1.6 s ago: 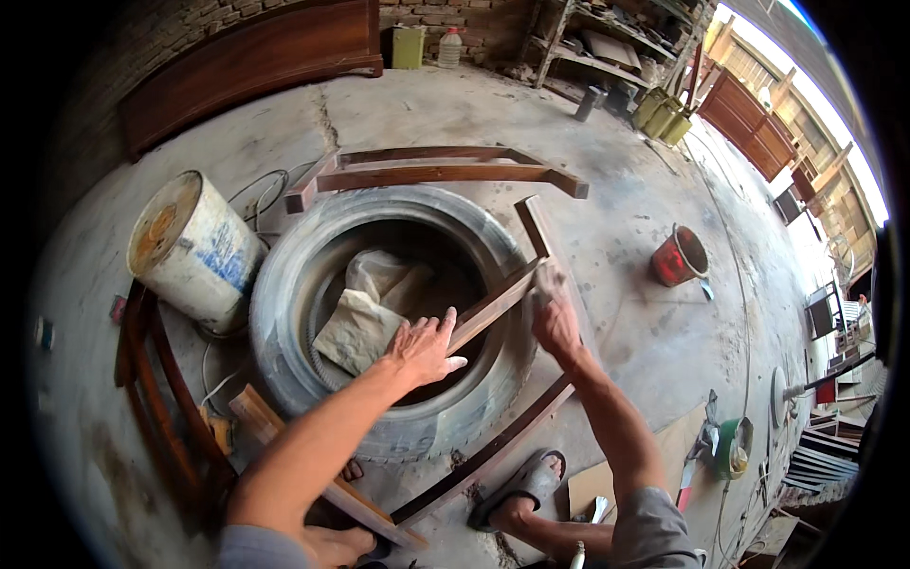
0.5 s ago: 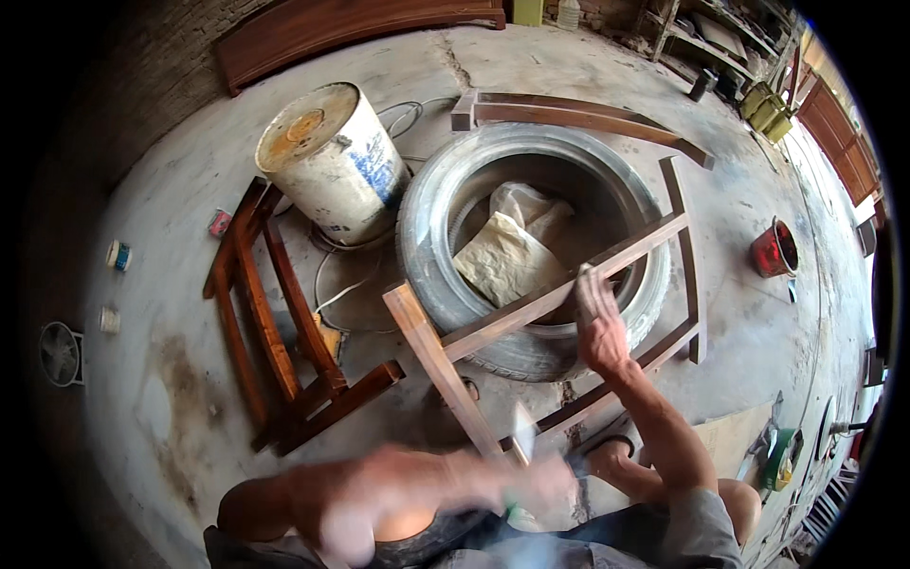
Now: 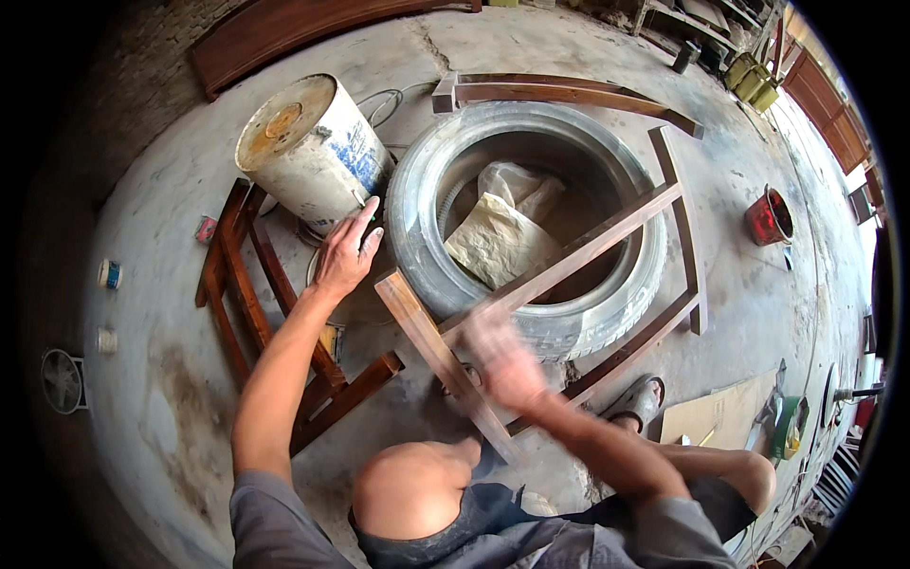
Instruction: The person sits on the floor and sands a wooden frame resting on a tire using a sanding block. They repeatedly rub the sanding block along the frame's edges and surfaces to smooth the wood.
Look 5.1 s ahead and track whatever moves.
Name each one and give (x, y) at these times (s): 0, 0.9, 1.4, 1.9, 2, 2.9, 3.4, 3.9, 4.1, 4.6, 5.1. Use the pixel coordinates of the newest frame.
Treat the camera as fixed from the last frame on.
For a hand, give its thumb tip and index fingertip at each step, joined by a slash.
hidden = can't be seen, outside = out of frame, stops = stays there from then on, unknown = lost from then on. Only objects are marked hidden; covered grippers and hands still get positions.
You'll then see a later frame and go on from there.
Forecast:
folded sandpaper sheet: (481, 324) (498, 319) (618, 232) (596, 243) (625, 229) (668, 197) (657, 217) (599, 244) (495, 312) (449, 331) (472, 390)
white cigarette: (357, 211) (409, 211) (409, 212) (404, 213) (409, 211) (407, 215) (404, 215) (425, 209) (433, 206) (451, 198) (457, 193)
left hand: (378, 230)/(377, 196) (434, 244)/(433, 210) (426, 243)/(429, 212) (426, 245)/(428, 214) (426, 245)/(429, 214) (425, 249)/(427, 217) (426, 248)/(427, 216) (434, 241)/(437, 208) (443, 243)/(441, 207) (457, 243)/(448, 206) (458, 239)/(452, 202)
right hand: (485, 362)/(474, 319) (507, 346)/(510, 298) (582, 266)/(601, 234) (591, 260)/(605, 230) (600, 248)/(615, 222) (654, 208)/(662, 193) (643, 232)/(651, 210) (574, 301)/(578, 254) (490, 349)/(492, 303) (457, 370)/(433, 338) (490, 396)/(460, 381)

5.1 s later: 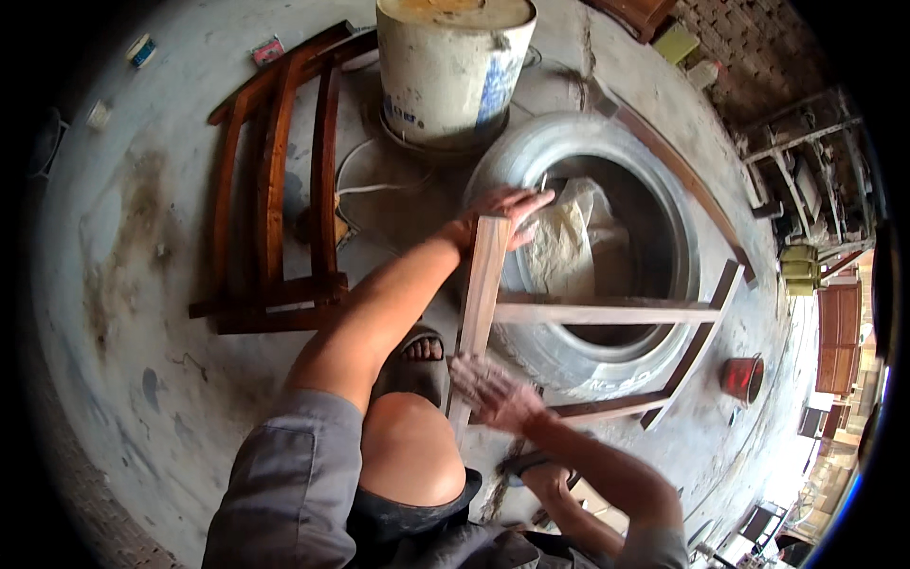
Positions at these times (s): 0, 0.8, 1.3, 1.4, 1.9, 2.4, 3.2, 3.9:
folded sandpaper sheet: (464, 373) (451, 422) (492, 213) (491, 222) (491, 214) (494, 217) (463, 375) (444, 354)
right hand: (475, 386)/(458, 359) (466, 431)/(446, 410) (476, 276)/(475, 227) (479, 287)/(475, 241) (490, 281)/(479, 234) (490, 253)/(486, 203) (462, 406)/(448, 376) (422, 395)/(439, 358)

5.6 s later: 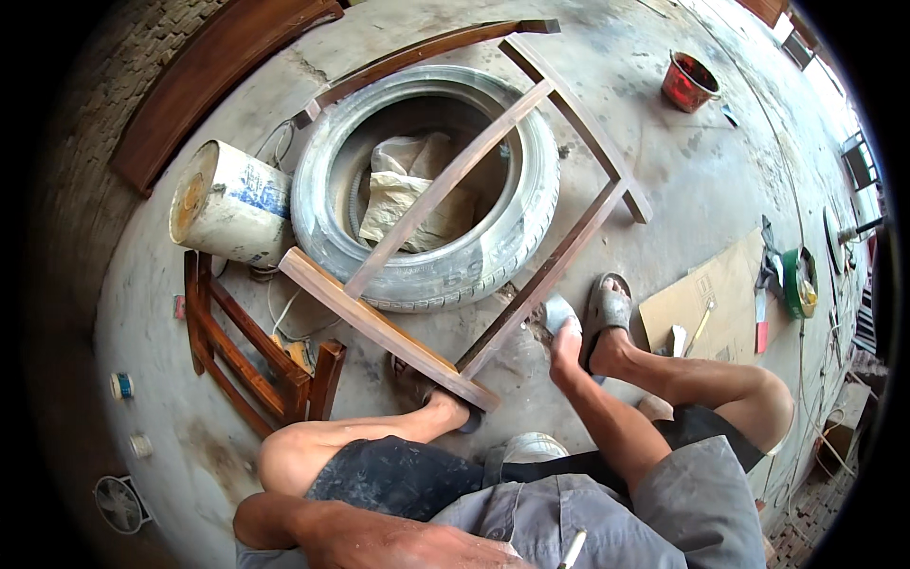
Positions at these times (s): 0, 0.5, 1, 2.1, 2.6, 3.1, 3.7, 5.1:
folded sandpaper sheet: (559, 314) (535, 304) (594, 263) (513, 124) (517, 118) (608, 143) (606, 202) (609, 205)
white cigarette: (574, 549) (633, 534) stops
left hand: (502, 545)/(578, 472) (537, 512)/(582, 435) (435, 256)/(413, 216) (470, 271)/(466, 245) stops
right hand: (552, 320)/(544, 312) (545, 296)/(523, 291) (589, 260)/(585, 270) (501, 143)/(507, 119) (501, 139)/(510, 115) (585, 158)/(588, 156) (587, 211)/(598, 202) (601, 209)/(610, 189)

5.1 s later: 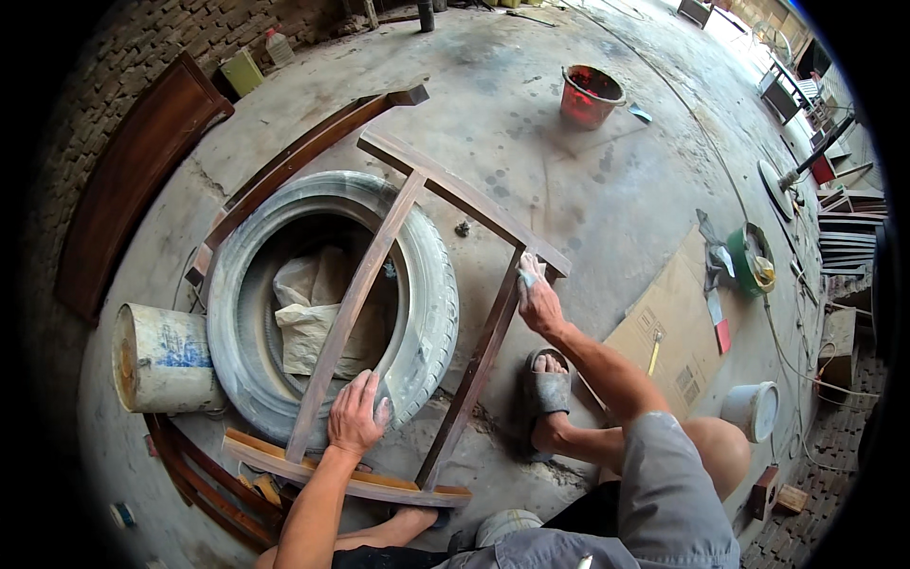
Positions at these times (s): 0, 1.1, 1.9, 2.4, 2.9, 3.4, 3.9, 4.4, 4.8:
folded sandpaper sheet: (529, 272) (526, 305) (496, 369) (448, 482) (455, 472) (484, 373) (457, 443) (479, 390) (467, 383)
left hand: (383, 402)/(374, 373) (384, 400)/(375, 372) (388, 393)/(379, 368) (391, 389)/(381, 366) (393, 388)/(383, 365) (392, 387)/(382, 365) (393, 389)/(383, 366) (491, 435)/(494, 401) (460, 399)/(477, 370)
right hand: (521, 280)/(527, 254) (520, 336)/(514, 302) (496, 406)/(481, 376) (472, 480)/(445, 469) (475, 476)/(446, 468) (499, 411)/(472, 385) (476, 457)/(451, 439) (493, 373)/(479, 371) (492, 367)/(479, 374)

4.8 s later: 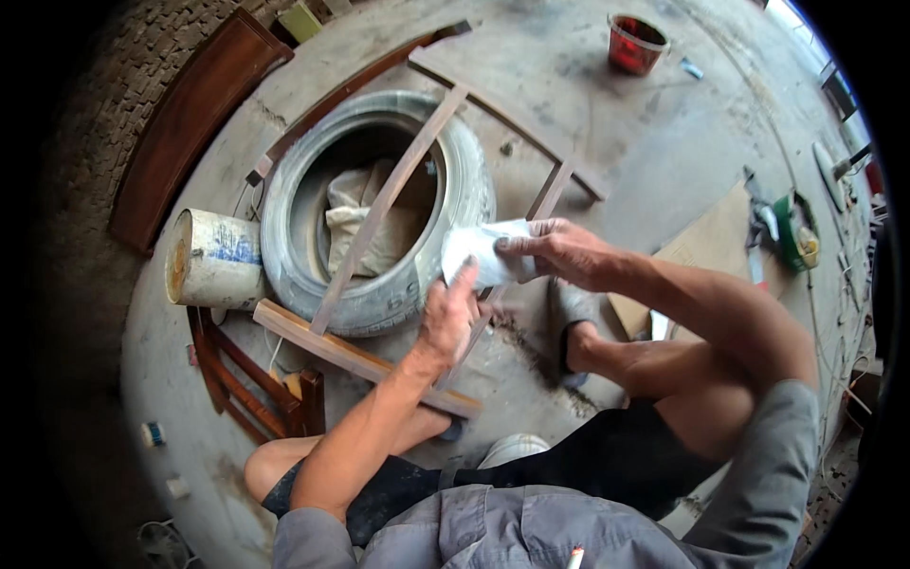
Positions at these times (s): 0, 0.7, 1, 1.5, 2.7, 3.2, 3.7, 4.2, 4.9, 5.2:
folded sandpaper sheet: (483, 255) (441, 385) (429, 405) (444, 384) (437, 397) (482, 342) (483, 339) (480, 347) (475, 340) (499, 304)
left hand: (473, 264)/(495, 247) (425, 411)/(452, 394) (421, 418)/(447, 399) (436, 390)/(463, 371) (435, 406)/(454, 377) (466, 372)/(484, 339) (473, 357)/(490, 324) (472, 355)/(493, 325) (468, 343)/(491, 316) (489, 312)/(509, 283)
right hand: (507, 239)/(497, 252) (555, 297)/(549, 290) (559, 299)/(552, 291) (564, 294)/(557, 289) (561, 298)/(555, 289) (561, 296)/(554, 289) (559, 298)/(553, 289) stops

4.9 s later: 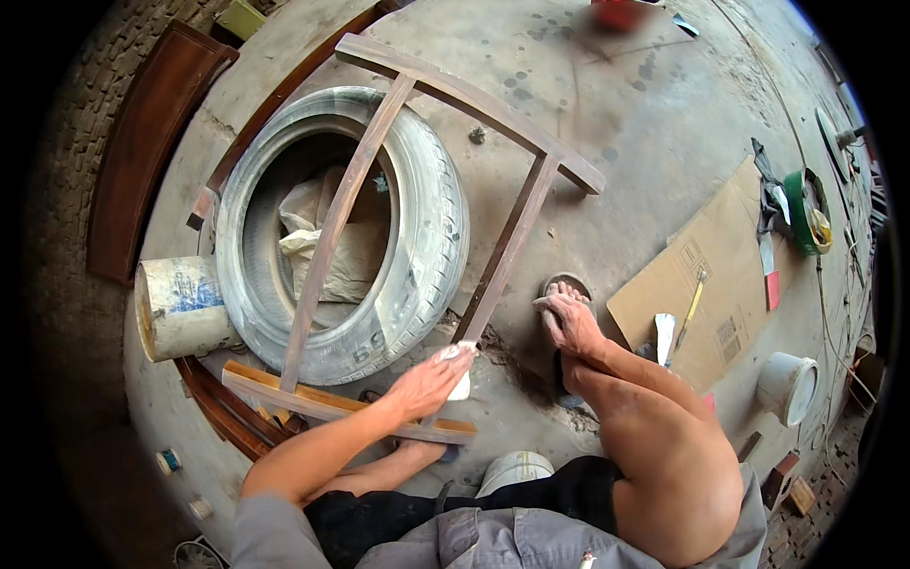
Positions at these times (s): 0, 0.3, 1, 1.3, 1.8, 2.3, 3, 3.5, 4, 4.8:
folded sandpaper sheet: (459, 370) (483, 328) (484, 328) (501, 290) (467, 366) (477, 349) (546, 209) (451, 388) (447, 430) (482, 454)
left hand: (453, 373)/(475, 342) (472, 337)/(492, 304) (474, 341)/(490, 306) (486, 315)/(500, 279) (458, 369)/(476, 336) (469, 360)/(483, 324) (539, 211)/(550, 181) (446, 397)/(461, 364) (454, 446)/(452, 431) (355, 408)/(361, 403)
right hand: (548, 316)/(540, 304) (549, 320)/(540, 308) (546, 318)/(539, 308) (546, 319)/(538, 307) (547, 318)/(540, 306) (545, 320)/(538, 309) (542, 332)/(536, 315) (544, 325)/(539, 312) (546, 308)/(544, 300) (482, 468)/(483, 438)

